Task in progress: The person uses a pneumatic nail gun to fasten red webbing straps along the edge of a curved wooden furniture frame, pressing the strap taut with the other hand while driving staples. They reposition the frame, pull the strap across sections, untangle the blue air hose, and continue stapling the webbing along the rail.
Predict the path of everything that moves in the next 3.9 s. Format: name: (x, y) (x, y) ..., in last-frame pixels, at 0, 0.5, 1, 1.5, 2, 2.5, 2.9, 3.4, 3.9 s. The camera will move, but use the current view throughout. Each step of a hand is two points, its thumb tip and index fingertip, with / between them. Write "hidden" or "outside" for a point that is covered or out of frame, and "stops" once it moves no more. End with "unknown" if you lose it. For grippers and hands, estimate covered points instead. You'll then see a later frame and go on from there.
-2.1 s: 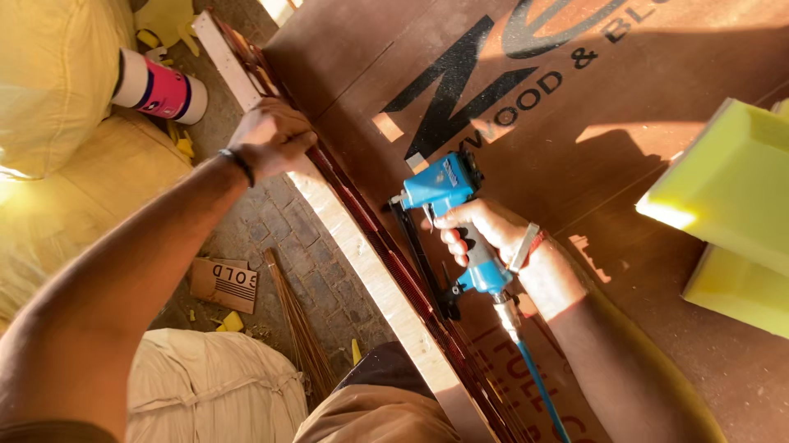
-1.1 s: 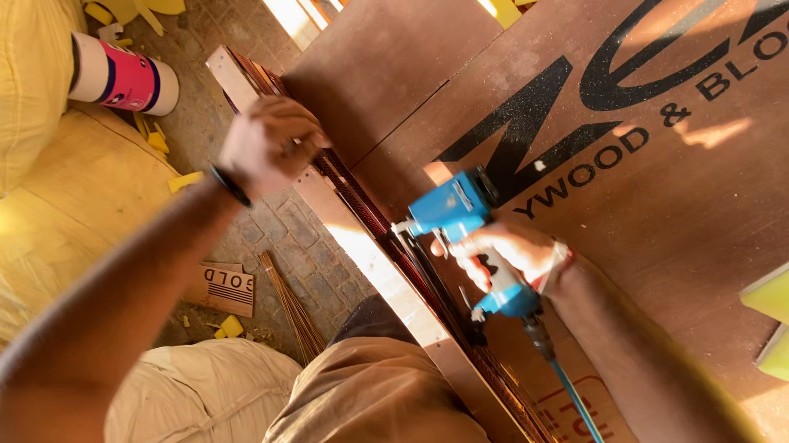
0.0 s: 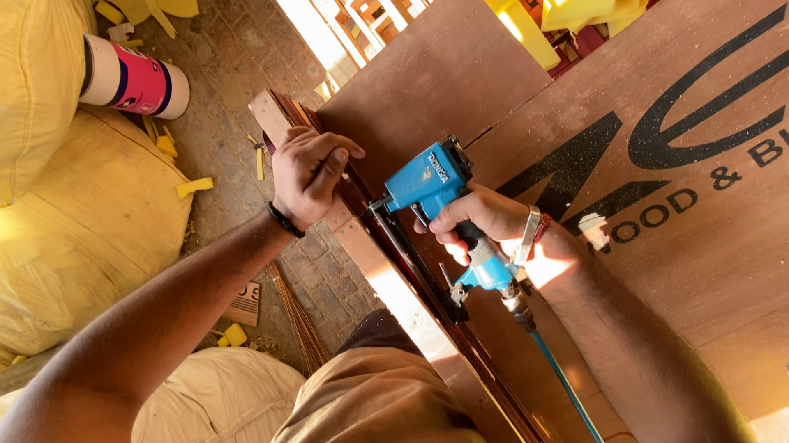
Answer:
blue pneumatic staple gun: (439, 215) (398, 159) (480, 199) outside outside outside outside outside outside
red webbing strap: (351, 191) (316, 138) (311, 139) (341, 186) (343, 247) (381, 333) outside outside outside
blue air hose: (567, 388) (525, 335) (582, 367) outside outside outside outside outside outside
left hand: (343, 148)/(355, 155) (303, 90)/(305, 102) (298, 94)/(307, 105) (317, 152)/(331, 148) (333, 214)/(353, 225) (376, 301)/(391, 314) (423, 440)/outside outside outside
right hand: (435, 225)/(425, 232) (390, 161)/(389, 169) (460, 217)/(464, 214) outside outside outside outside outside outside

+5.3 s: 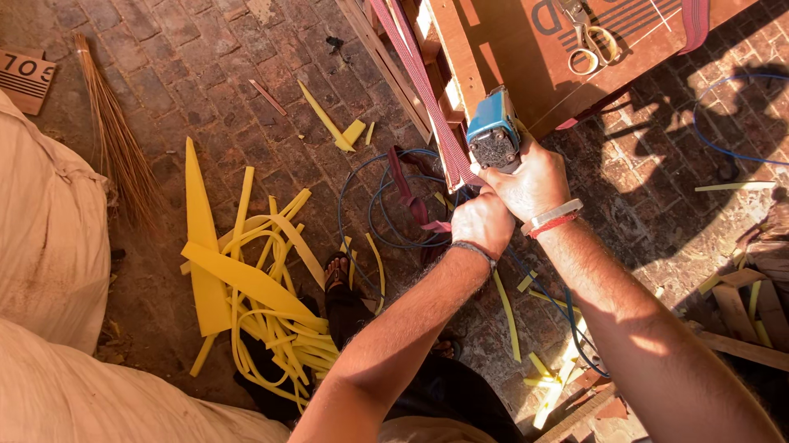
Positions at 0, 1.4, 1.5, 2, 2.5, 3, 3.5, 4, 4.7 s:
blue pneumatic staple gun: (496, 133) (441, 220) (440, 219) (435, 221) (502, 273) (626, 364) outside outside (766, 211)
red webbing strap: (451, 154) (453, 141) (452, 138) (452, 141) (461, 167) (448, 207) stops
left hand: (499, 206)/(489, 206) (503, 236)/(491, 226) (505, 236)/(492, 226) (503, 238)/(491, 225) (496, 240)/(487, 227) (489, 284)/(476, 228) (638, 395)/(636, 369) (718, 369)/(708, 354) (630, 247)/(615, 233)
right hand: (480, 168)/(500, 144) (436, 252)/(468, 216) (438, 252)/(470, 224) (433, 255)/(459, 238) (477, 296)/(491, 289) (582, 358)/(587, 366) outside outside (734, 235)/(735, 213)

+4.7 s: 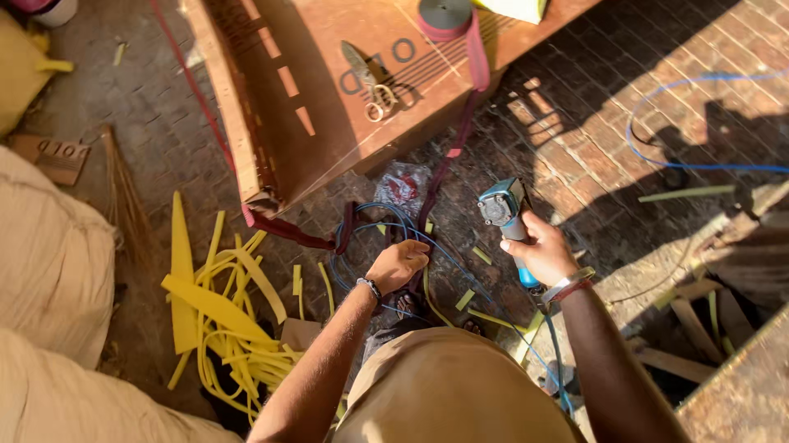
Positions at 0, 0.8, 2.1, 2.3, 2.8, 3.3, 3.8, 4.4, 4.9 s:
blue pneumatic staple gun: (509, 221) (304, 104) (308, 112) (308, 112) (308, 112) (308, 112) (308, 112) (300, 104) (328, 146)
large brass-handled scissors: (370, 84) (370, 84) (197, 160) (190, 185) (217, 173) (274, 93) (360, 49) (341, 74) (341, 74)
red webbing strap: (271, 226) (271, 226) (247, 201) (240, 200) (237, 207) (276, 222) (288, 221) (246, 200) (219, 116)
left hand: (425, 260)/(424, 249) (311, 230)/(309, 229) (240, 222)/(231, 218) (237, 218)/(227, 215) (226, 227)/(223, 228) (270, 230)/(274, 236) (285, 229)/(291, 238) (243, 203)/(248, 213) (229, 168)/(229, 142)
right hand: (502, 245)/(505, 225) (306, 112)/(303, 103) (264, 129)/(259, 109) (258, 155)/(249, 139) (274, 142)/(270, 125) (320, 123)/(334, 130) (377, 85)/(383, 77) (323, 140)/(319, 98) (342, 170)/(353, 142)

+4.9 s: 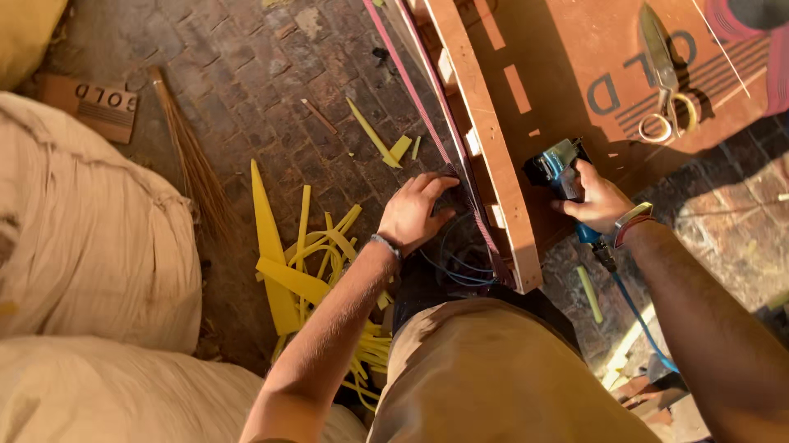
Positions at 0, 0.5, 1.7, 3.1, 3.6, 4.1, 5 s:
blue pneumatic staple gun: (567, 182) (601, 301) (469, 277) (376, 299) (384, 200) (379, 188) (349, 127)
red webbing strap: (438, 141) (448, 150) (451, 134) (453, 189) (448, 180) (443, 183) (418, 105)
left hand: (448, 213)/(451, 180) (458, 174)/(450, 173) (505, 113)/(524, 167) (437, 166)/(487, 150) (448, 168)/(482, 160) (445, 168)/(475, 164) (418, 98)/(456, 85)
right hand: (557, 201)/(567, 162) (579, 297)/(591, 293) (454, 285)/(491, 258) (380, 276)/(377, 278) (397, 194)/(410, 194) (399, 184)/(412, 183) (372, 127)/(386, 124)

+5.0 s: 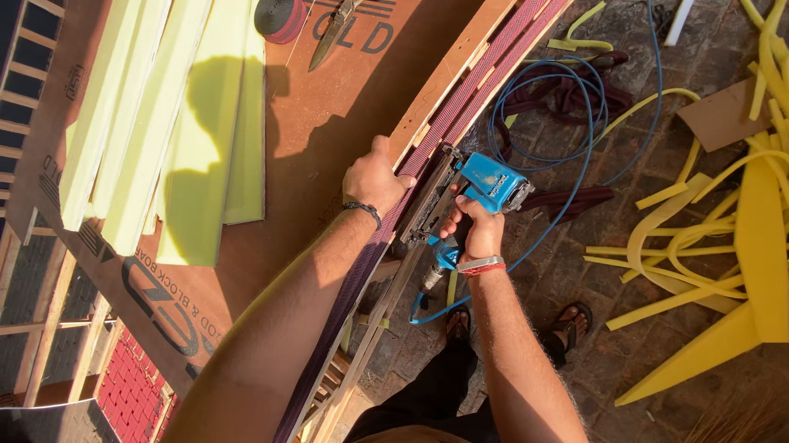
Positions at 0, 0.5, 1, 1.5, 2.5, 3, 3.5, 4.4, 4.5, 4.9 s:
blue pneumatic staple gun: (471, 197) (463, 191) (445, 245) (414, 256) (387, 322) (376, 331) (364, 381) (342, 433) (335, 441) outside
red webbing strap: (415, 162) (414, 167) (381, 224) (376, 223) (350, 289) (343, 298) (316, 358) (295, 408) stops
left hand: (411, 179)/(383, 149) (411, 179)/(386, 156) (378, 240)/(347, 203) (376, 236)/(349, 213) (343, 304)/(318, 276) (340, 310)/(314, 271) (306, 374)/(287, 346) (289, 428)/(265, 389) stops
right hand: (460, 196)/(450, 189) (448, 193)/(438, 188) (435, 245)/(426, 236) (405, 262)/(398, 252) (379, 331)/(370, 318) (366, 335)/(360, 325) (356, 385)/(347, 371) (332, 438)/(326, 423) outside/(321, 426) outside/(308, 439)

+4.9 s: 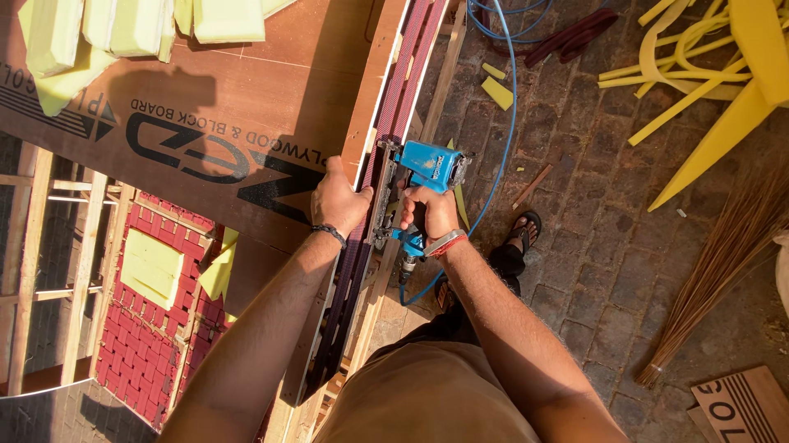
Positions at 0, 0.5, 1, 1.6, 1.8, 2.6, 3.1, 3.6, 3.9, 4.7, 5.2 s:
blue pneumatic staple gun: (419, 185) (415, 236) (401, 247) (396, 308) (395, 314) (375, 361) (380, 375) (394, 367) (479, 363) outside outside
red webbing strap: (374, 172) (361, 225) (364, 217) (347, 275) stops
blue air hose: (512, 68) (512, 68) (512, 68) (512, 68) (512, 68) (512, 68) (512, 68) (512, 68) (512, 68) (568, 136) outside
left hand: (369, 189)/(339, 161) (352, 251)/(327, 223) (355, 245)/(329, 215) (330, 255)/(331, 247) (325, 253)/(324, 241) (322, 252)/(322, 243) (328, 262)/(326, 252) (325, 259)/(324, 249) (319, 254)/(319, 250) (519, 198)/(483, 171) outside
right hand: (408, 188)/(396, 187) (409, 238)/(396, 231) (396, 252)/(384, 242) (390, 316)/(379, 305) (384, 321)/(373, 312) (366, 368)/(358, 357) (373, 376)/(363, 362) (387, 370)/(377, 356) (475, 369)/(461, 343) outside outside

